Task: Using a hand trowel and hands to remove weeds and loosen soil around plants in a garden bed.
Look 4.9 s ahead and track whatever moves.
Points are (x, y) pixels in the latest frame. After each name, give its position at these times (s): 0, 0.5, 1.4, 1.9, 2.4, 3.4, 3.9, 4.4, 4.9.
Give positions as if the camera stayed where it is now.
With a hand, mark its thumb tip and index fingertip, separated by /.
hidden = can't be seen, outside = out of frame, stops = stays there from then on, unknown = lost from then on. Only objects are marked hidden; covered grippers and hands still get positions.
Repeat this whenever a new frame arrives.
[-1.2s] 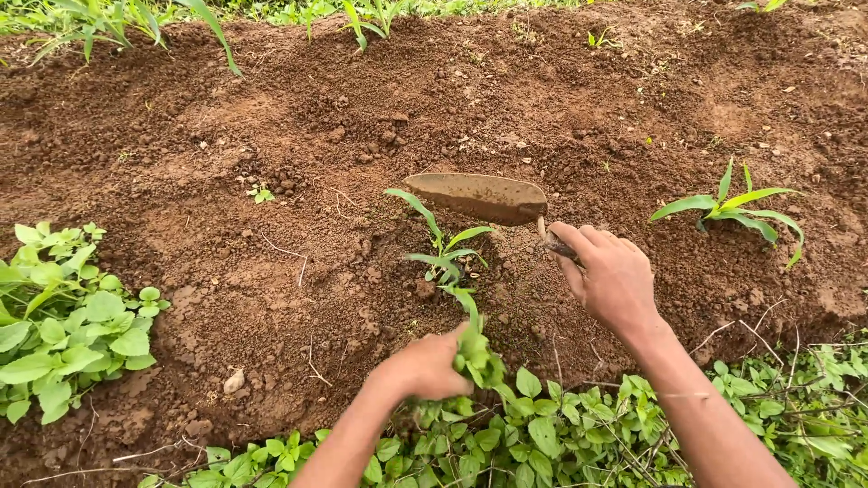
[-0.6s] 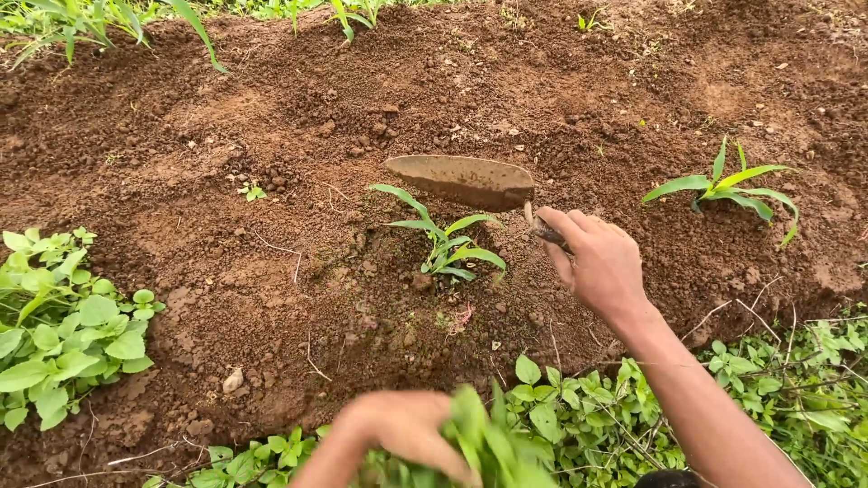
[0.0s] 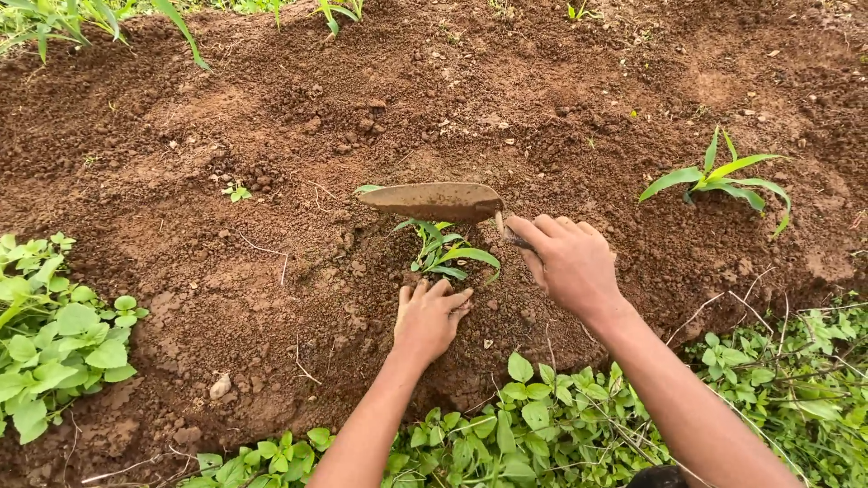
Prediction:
metal hand trowel: (458, 206) (464, 213) (492, 193) (509, 158) (467, 106) (180, 225) (95, 264) outside (34, 282)
left hand: (466, 310)/(468, 298) (458, 290)/(455, 302) (483, 368)/(450, 385) (449, 269)/(436, 245) (382, 275)/(382, 264) (52, 425)/(8, 467) (31, 433)/outside (12, 439)/(0, 418) (46, 423)/(17, 375)
right hand: (521, 246)/(510, 229) (520, 251)/(509, 230) (537, 238)/(529, 218) (550, 217)/(546, 196) (496, 193)/(501, 166) (233, 286)/(238, 251) (150, 338)/(154, 313) (66, 348)/(55, 309) (114, 340)/(96, 309)

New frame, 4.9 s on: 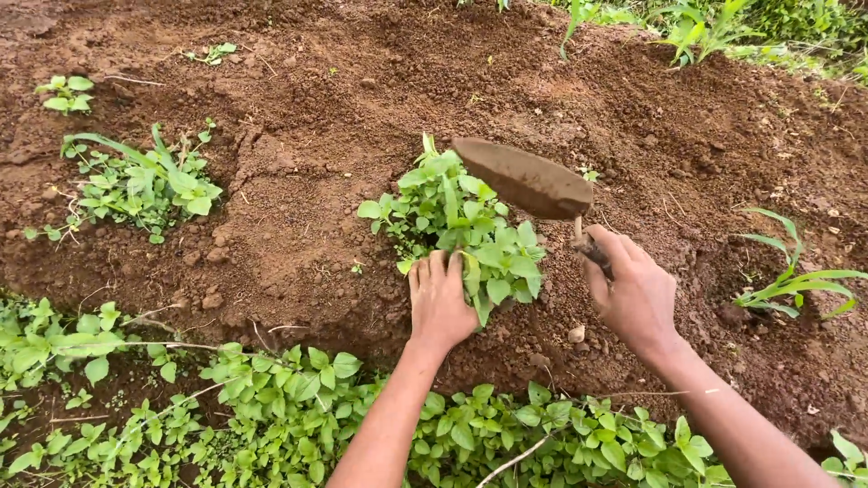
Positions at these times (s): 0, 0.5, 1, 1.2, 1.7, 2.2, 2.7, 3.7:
metal hand trowel: (542, 190) (575, 181) (539, 217) (499, 229) (499, 158) (511, 229) (522, 168) (471, 191)
left hand: (476, 301)/(461, 252) (487, 304)/(507, 270) (498, 309)/(513, 276) (488, 319)/(514, 291) (509, 336)/(524, 331) (521, 344)/(520, 334) (491, 315)/(488, 299) (496, 329)/(447, 249)
right hand: (588, 263)/(589, 233) (601, 258)/(608, 232) (602, 266)/(594, 244) (566, 257)/(552, 243) (565, 216)/(559, 189) (593, 242)/(555, 228) (586, 206)/(574, 189) (534, 218)/(516, 198)

